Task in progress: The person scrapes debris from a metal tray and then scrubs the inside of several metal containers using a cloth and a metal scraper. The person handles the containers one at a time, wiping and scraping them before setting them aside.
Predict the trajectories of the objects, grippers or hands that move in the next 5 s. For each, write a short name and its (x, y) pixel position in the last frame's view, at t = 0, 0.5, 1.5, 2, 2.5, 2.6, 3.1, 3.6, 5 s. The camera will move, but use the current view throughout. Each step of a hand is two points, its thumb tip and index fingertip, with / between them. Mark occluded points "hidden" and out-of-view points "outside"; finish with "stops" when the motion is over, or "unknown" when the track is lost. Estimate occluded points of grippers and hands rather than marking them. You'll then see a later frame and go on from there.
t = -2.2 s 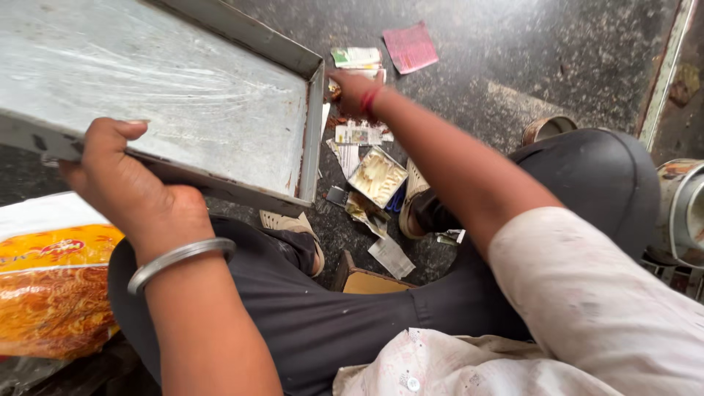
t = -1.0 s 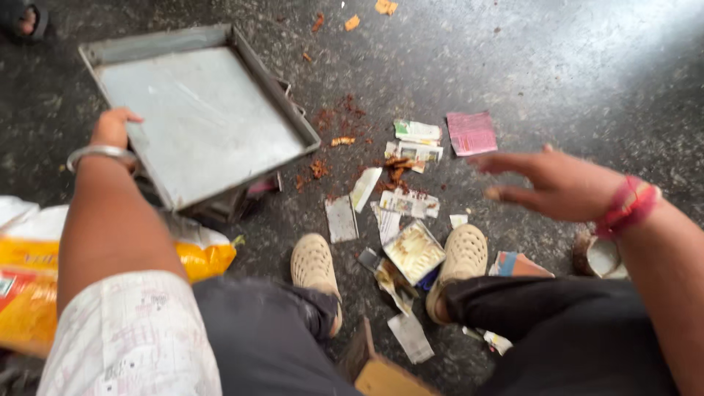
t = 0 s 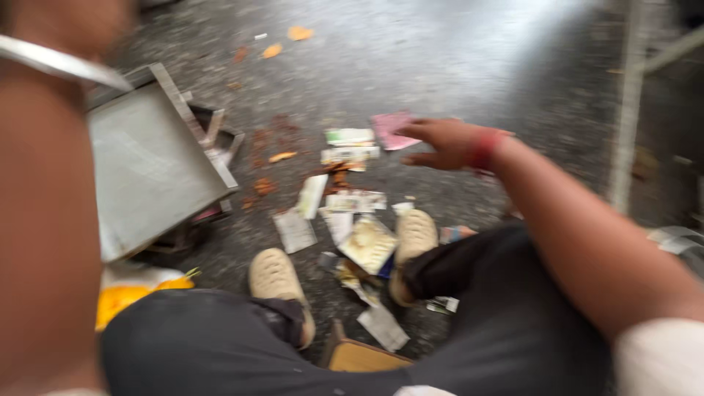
colourful newspaper sheet: hidden outside outside outside outside outside outside (492, 197) (47, 136)
right hand: (406, 164)/(392, 130) outside (645, 341)/(661, 337) (498, 389)/(528, 375) (512, 391)/(543, 365) (520, 386)/(548, 374) outside (422, 214)/(386, 213) (348, 249)/(307, 194)

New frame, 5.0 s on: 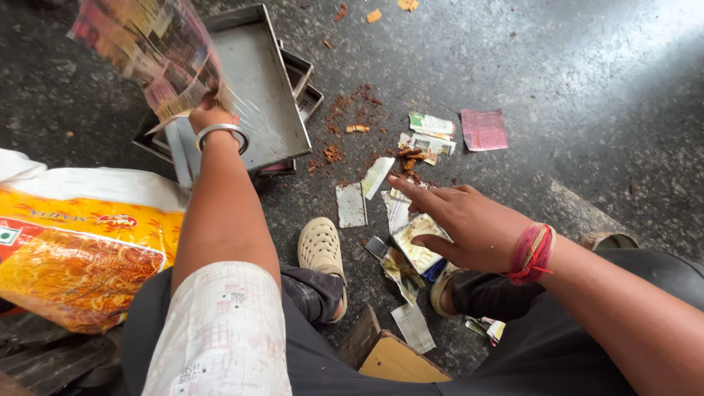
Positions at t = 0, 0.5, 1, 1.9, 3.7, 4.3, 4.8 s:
colourful newspaper sheet: (152, 49) (215, 66) (215, 78) (220, 86) hidden (222, 105) (222, 105)
left hand: (210, 92)/(206, 75) (227, 105)/(218, 98) (246, 124)/(248, 129) (248, 117)/(252, 124) (405, 173)/(401, 127) (387, 184)/(389, 138) (387, 183)/(387, 140)
right hand: (419, 240)/(391, 172) (436, 245)/(403, 174) (429, 232)/(408, 172) (425, 242)/(399, 182) outside outside outside

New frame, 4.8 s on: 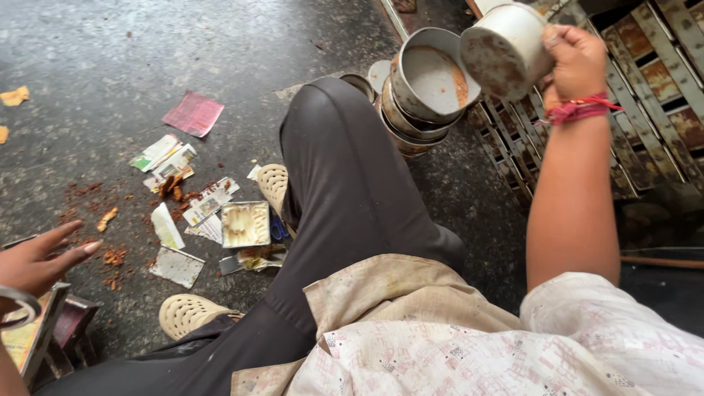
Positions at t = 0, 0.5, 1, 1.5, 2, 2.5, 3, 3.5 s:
round metal tin: (506, 49) (522, 67) (500, 62) (55, 163) outside (15, 216) (3, 212) (2, 210)
left hand: (114, 237)/(86, 211) (135, 243)/(108, 212) (126, 218)/(98, 195) (17, 159)/outside outside (16, 193)/outside (13, 189)/outside (10, 189)/outside
right hand: (544, 32)/(539, 32) (541, 75)/(508, 81) (583, 35)/(544, 38) (95, 164)/(89, 135) (53, 144)/outside (156, 188)/(67, 160) (160, 253)/(58, 239) (171, 244)/(77, 227)

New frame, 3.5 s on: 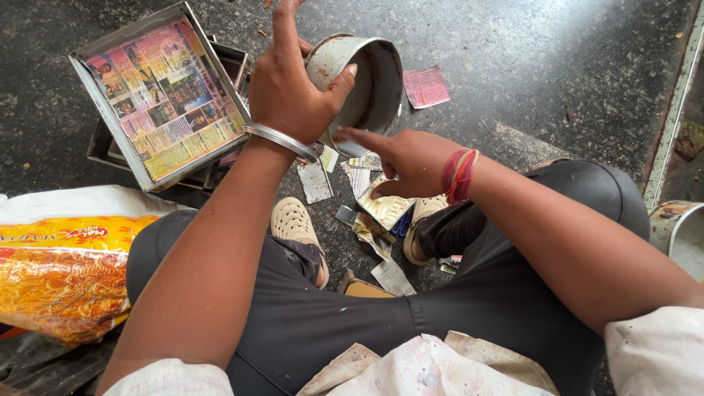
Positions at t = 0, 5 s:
round metal tin: (355, 95) (292, 97)
left hand: (343, 71)/outside (286, 59)/(265, 52)
right hand: (379, 194)/(342, 126) (314, 185)/(326, 172)

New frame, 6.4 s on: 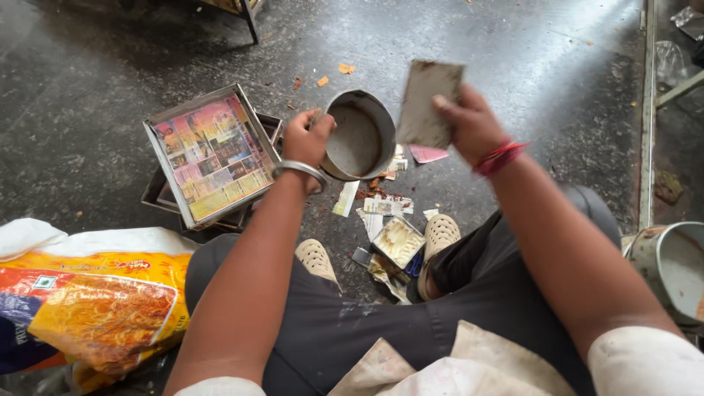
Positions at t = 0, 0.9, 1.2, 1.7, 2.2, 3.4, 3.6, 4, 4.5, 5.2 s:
round metal tin: (354, 135) (390, 130) (391, 134) (384, 144) (385, 143) (381, 165) (391, 142) (390, 151) (381, 129) (387, 130)
flat metal scraper: (429, 103) (392, 123) (396, 126) (367, 147) (372, 143) (373, 164) (381, 144) (373, 158) (404, 132) (395, 181)
left hand: (328, 116)/(328, 116) (378, 139)/(367, 100) (377, 142)/(370, 106) (330, 104)/(367, 103) (340, 116)/(361, 115) (340, 117)/(355, 129) (351, 120)/(364, 135) (355, 117)/(368, 127) (381, 122)/(370, 100) (386, 135)/(362, 113)
right hand: (435, 98)/(426, 85) (394, 128)/(402, 107) (392, 129)/(405, 115) (373, 155)/(380, 134) (378, 143)/(387, 124) (376, 152)/(384, 132) (386, 135)/(394, 115) (375, 152)/(381, 127) (413, 114)/(419, 107) (386, 156)/(389, 146)

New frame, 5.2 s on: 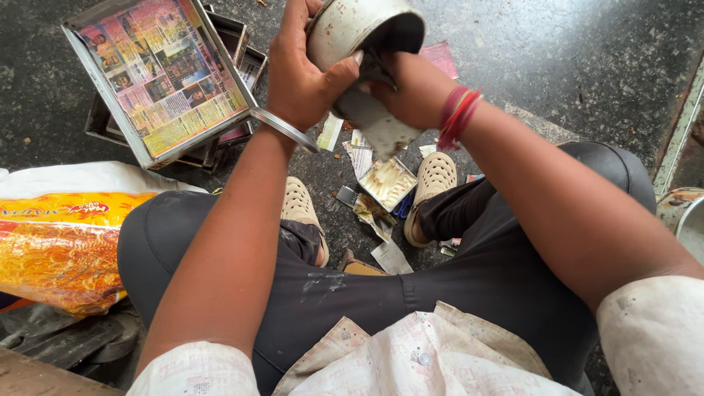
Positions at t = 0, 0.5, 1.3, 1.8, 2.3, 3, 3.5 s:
round metal tin: (365, 53) (372, 77) (353, 80) (341, 121) (349, 109) (353, 123) (346, 127)
flat metal scraper: (380, 119) (368, 141) (413, 56) (346, 130) (362, 111) (368, 118) (354, 103)
left hand: (363, 62)/(331, 24) (385, 83)/(346, 46) (334, 32)/(330, 32) (339, 63)/(344, 80) (349, 64)/(343, 69) (359, 76)/(347, 70) (343, 70)/(348, 89)
right hand: (369, 86)/(374, 70) (358, 108)/(350, 100) (413, 57)/(415, 31) (355, 129)/(327, 107) (377, 116)/(351, 97) (381, 124)/(372, 107) (363, 122)/(342, 97)

